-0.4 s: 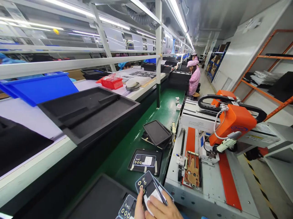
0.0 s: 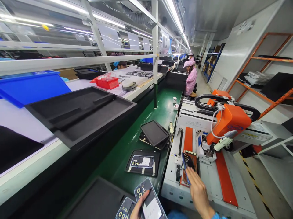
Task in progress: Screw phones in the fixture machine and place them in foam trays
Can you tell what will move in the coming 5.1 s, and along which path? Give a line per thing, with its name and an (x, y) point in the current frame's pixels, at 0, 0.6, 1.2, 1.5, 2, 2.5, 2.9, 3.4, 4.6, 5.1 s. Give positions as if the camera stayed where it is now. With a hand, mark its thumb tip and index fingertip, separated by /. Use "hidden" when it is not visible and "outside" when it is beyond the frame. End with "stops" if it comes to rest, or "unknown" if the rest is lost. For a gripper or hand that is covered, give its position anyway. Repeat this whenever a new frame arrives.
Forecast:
blue phone with exposed back: (150, 201) (149, 200) (147, 204) (146, 211) outside outside outside outside hidden hidden
blue phone with exposed back: (186, 168) (192, 167) (192, 168) (191, 168) (190, 146) stops
left hand: (147, 195)/(147, 190) (144, 198)/(144, 188) (137, 196)/(134, 185) (139, 204)/(133, 189) (108, 213)/(123, 188) (100, 216)/(126, 185) (106, 209)/(130, 181) (104, 211)/(126, 182) unknown
right hand: (192, 184)/(184, 171) (190, 182)/(186, 169) (192, 187)/(189, 178) (188, 187)/(187, 178) (154, 218)/(146, 207) outside/(146, 209) outside/(144, 213) outside/(144, 214) unknown

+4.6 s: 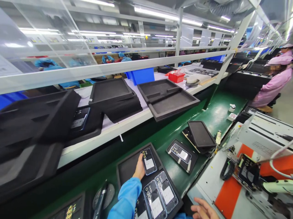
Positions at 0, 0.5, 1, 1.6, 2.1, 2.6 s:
blue phone with exposed back: (166, 191) (166, 191) (165, 190) (172, 173) (160, 182) (163, 180)
black foam tray with tape strips: (187, 161) (187, 161) (187, 162) (180, 179) (204, 144) (202, 133)

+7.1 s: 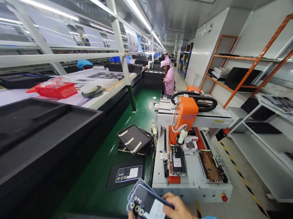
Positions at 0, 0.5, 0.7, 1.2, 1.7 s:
blue phone with exposed back: (150, 205) (211, 164) (209, 165) (206, 168) (206, 168)
blue phone with exposed back: hidden hidden hidden (134, 212) outside
right hand: (163, 209)/(161, 209) (218, 166)/(216, 168) (215, 167)/(214, 168) (193, 171)/(193, 172) outside

